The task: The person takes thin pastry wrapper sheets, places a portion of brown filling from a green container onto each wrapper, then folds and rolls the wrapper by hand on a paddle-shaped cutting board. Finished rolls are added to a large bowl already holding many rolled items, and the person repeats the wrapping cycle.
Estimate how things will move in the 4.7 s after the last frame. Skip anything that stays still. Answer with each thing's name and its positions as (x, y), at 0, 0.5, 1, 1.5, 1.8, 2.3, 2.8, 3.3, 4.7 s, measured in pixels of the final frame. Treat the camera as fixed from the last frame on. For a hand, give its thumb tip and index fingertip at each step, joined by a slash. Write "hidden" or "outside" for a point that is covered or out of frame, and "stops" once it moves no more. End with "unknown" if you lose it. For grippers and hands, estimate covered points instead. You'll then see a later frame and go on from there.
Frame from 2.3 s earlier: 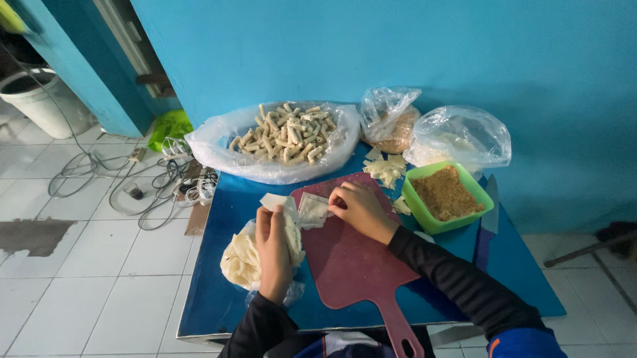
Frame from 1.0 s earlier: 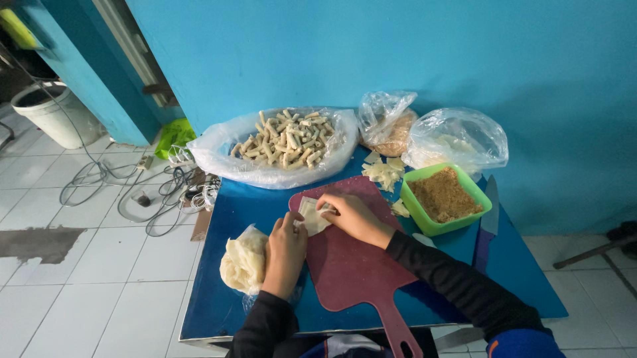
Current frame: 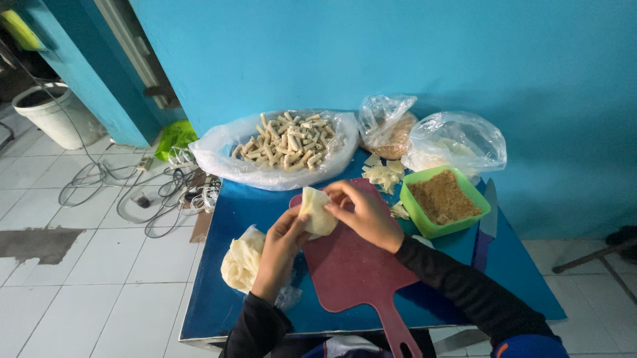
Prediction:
stack of pastry wrappers: (317, 212) (321, 213) (312, 215) (288, 241) (304, 254) (304, 249) hidden hidden (314, 209)
thin pastry wrapper sheet: hidden hidden hidden (340, 225) (327, 213) (316, 220) (316, 224) (316, 223) hidden
left hand: (302, 218)/(312, 210) (311, 221)/(320, 209) (307, 220)/(310, 206) (285, 213)/(300, 211) (312, 226)/(319, 224) (305, 222)/(302, 217) (305, 229)/(303, 223) (305, 226)/(304, 224) (312, 222)/(313, 216)
right hand: (328, 209)/(325, 193) (329, 220)/(331, 213) (330, 233)/(331, 230) (339, 204)/(339, 200) (335, 205)/(328, 194) (323, 215)/(319, 203) (324, 226)/(319, 213) (324, 227)/(319, 219) (324, 221)/(316, 204)

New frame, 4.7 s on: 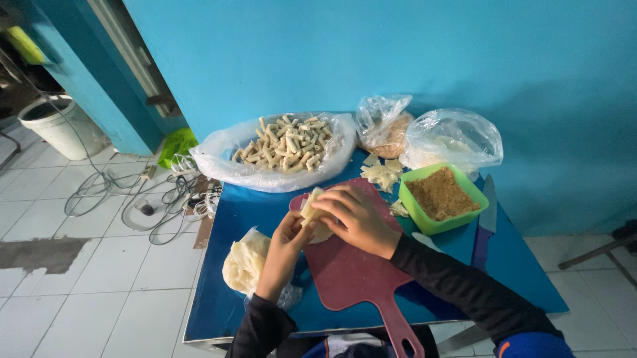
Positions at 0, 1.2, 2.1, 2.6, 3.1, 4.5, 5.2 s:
stack of pastry wrappers: (314, 209) (325, 226) (317, 219) (318, 221) (318, 217) (294, 214) (304, 254)
thin pastry wrapper sheet: hidden hidden hidden hidden hidden (334, 236) (324, 217)
left hand: (312, 222)/(313, 217) (304, 219)/(315, 220) (305, 222)/(310, 216) (306, 225)/(312, 219) (315, 228)/(314, 215) (285, 220)/(283, 208) (313, 224)/(312, 223)
right hand: (324, 220)/(315, 204) (330, 218)/(320, 211) (327, 217)/(327, 197) (325, 220)/(326, 207) (328, 214)/(337, 209) (334, 223)/(340, 219) (334, 202)/(335, 201)

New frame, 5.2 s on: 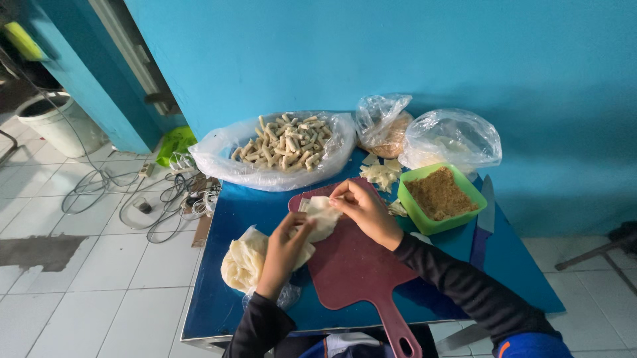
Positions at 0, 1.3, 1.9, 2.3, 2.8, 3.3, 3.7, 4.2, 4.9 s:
stack of pastry wrappers: (303, 253) hidden (282, 232) (282, 208) (308, 216) (310, 212) (312, 214) (294, 248) (298, 266)
thin pastry wrapper sheet: (322, 216) (318, 229) (315, 231) (318, 231) (318, 231) (318, 231) (318, 231) (318, 231) hidden
thin pastry wrapper sheet: hidden hidden hidden hidden hidden hidden (311, 210) (336, 202) (318, 229)
left hand: (312, 223)/(310, 222) (307, 233)/(307, 229) (265, 221)/(262, 200) (281, 212)/(279, 199) (287, 219)/(300, 202) (305, 223)/(310, 206) (310, 232)/(312, 211) (284, 218)/(307, 220) (308, 233)/(303, 219)
right hand: (333, 202)/(334, 201) (332, 228)/(322, 211) (333, 229)/(323, 219) (333, 229)/(324, 220) (334, 209)/(328, 201) (316, 232)/(317, 226) (324, 219)/(322, 216) (344, 186)/(339, 186) (326, 220)/(328, 222)

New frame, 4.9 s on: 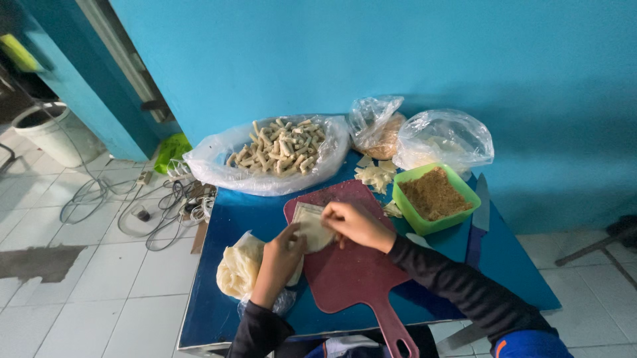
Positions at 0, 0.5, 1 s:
left hand: (305, 236)/(300, 223) (305, 242)/(303, 235) (304, 244)/(303, 237)
right hand: (322, 223)/(324, 225) (325, 237)/(324, 227) (325, 238)/(325, 227)

